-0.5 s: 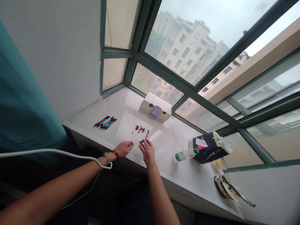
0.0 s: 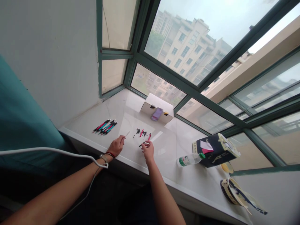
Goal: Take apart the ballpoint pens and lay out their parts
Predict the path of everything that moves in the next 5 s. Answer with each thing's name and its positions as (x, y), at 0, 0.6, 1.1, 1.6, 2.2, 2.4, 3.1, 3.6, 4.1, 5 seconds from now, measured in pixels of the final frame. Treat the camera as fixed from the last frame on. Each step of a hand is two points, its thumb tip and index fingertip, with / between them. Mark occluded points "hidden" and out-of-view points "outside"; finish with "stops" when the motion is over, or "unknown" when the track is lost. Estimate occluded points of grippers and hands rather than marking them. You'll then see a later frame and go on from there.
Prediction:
black pen barrel section: (142, 144) (136, 138) hidden hidden hidden hidden hidden hidden hidden (134, 145)
thin ink refill: (127, 134) (129, 136) (130, 138) (130, 138) (129, 139) (129, 139) (130, 140) (130, 140) (129, 143) (135, 145)
left hand: (124, 139)/(126, 139) (125, 140)/(127, 141) (127, 142)/(128, 142) (126, 142)/(128, 142) (126, 142)/(127, 143) (126, 142)/(127, 143) (127, 142)/(128, 143) (127, 142)/(128, 142) (128, 144)/(128, 141) (131, 148)/(127, 147)
right hand: (143, 143)/(144, 141) (137, 135)/(138, 134) (132, 138)/(132, 138) (139, 136)/(139, 137) (135, 138)/(136, 140) (137, 137)/(137, 139) (140, 136)/(139, 137) (136, 136)/(138, 138) (137, 144)/(135, 147) (141, 147)/(139, 148)

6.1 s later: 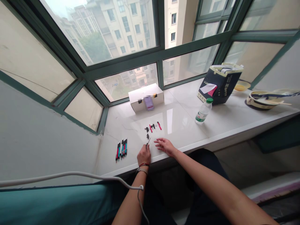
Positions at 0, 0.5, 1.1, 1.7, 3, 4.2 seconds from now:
right hand: (158, 141)/(158, 140) (153, 134)/(154, 135) (150, 132)/(151, 133) (153, 136)/(152, 136) stops

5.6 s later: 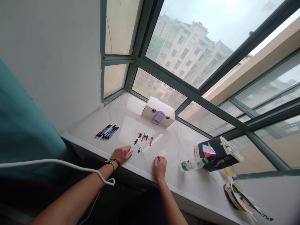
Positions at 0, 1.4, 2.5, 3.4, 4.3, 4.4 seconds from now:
blue ballpoint pen with black grip: (113, 132) (113, 132) (113, 132) (116, 137) (139, 150) (147, 155)
left hand: (132, 151)/(129, 152) (133, 150)/(129, 152) (116, 135)/(114, 134) (113, 142)/(110, 142) (146, 156)/(143, 154) (152, 161)/(149, 159)
right hand: (157, 158)/(156, 158) (148, 151)/(145, 147) (156, 163)/(158, 157) (156, 163)/(158, 158) (162, 162)/(156, 164) (163, 163)/(155, 168)

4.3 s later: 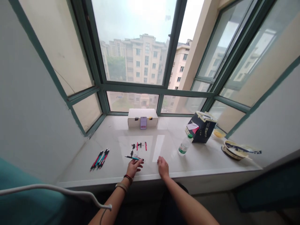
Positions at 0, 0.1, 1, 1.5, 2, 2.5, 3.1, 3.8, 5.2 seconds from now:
blue ballpoint pen with black grip: (135, 158) (143, 158) (150, 162) (144, 160) stops
left hand: (142, 159)/(141, 160) (149, 161)/(148, 161) (151, 160)/(152, 160) (145, 158)/(144, 160) (150, 159)/(147, 160) (149, 158)/(149, 162) (149, 160)/(150, 163) (148, 158)/(148, 166) (150, 161)/(150, 162)
right hand: (159, 157)/(157, 162) (160, 158)/(156, 166) (151, 159)/(150, 163) (152, 158)/(151, 167) stops

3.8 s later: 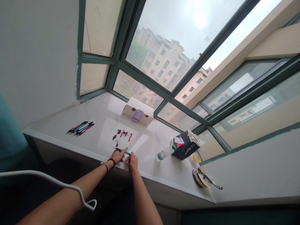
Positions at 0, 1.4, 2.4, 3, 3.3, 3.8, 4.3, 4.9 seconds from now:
blue ballpoint pen with black grip: (124, 151) (124, 151) (124, 150) (123, 151) (122, 151) (103, 140) (98, 140) (101, 141)
small pen end cap: hidden hidden hidden hidden hidden (127, 156) (125, 154) (125, 145)
left hand: (128, 149)/(125, 156) (129, 153)/(127, 153) (128, 152)/(127, 149) (128, 150)/(124, 153) (127, 149)/(124, 152) (110, 139)/(107, 144) (103, 139)/(99, 144) (105, 140)/(101, 144)
right hand: (132, 152)/(129, 158) (133, 151)/(128, 159) (132, 151)/(128, 159) (132, 151)/(128, 158) (132, 152)/(129, 156) (128, 154)/(129, 155) (125, 154)/(126, 155) (125, 146)/(125, 146)

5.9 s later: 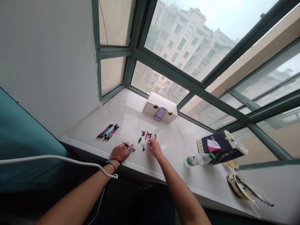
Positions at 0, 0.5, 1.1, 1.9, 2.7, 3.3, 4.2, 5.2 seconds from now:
blue ballpoint pen with black grip: (129, 147) (128, 146) (146, 155) (149, 156) (149, 158) (148, 158) (132, 150) (132, 149)
small silver pen tip: hidden hidden hidden (156, 155) (156, 158) (155, 159) (153, 156) (151, 145)
left hand: (133, 146)/(128, 149) (132, 145)/(128, 149) (153, 155)/(150, 160) (150, 158)/(148, 157) (150, 159)/(146, 159) (148, 161)/(148, 156) (131, 151)/(129, 152) (131, 151)/(130, 153)
right hand: (151, 144)/(147, 141) (148, 155)/(146, 154) (156, 155)/(150, 161) (159, 155)/(152, 162) (159, 155)/(153, 161) (157, 155)/(152, 161) (153, 157)/(153, 157) (152, 146)/(152, 145)

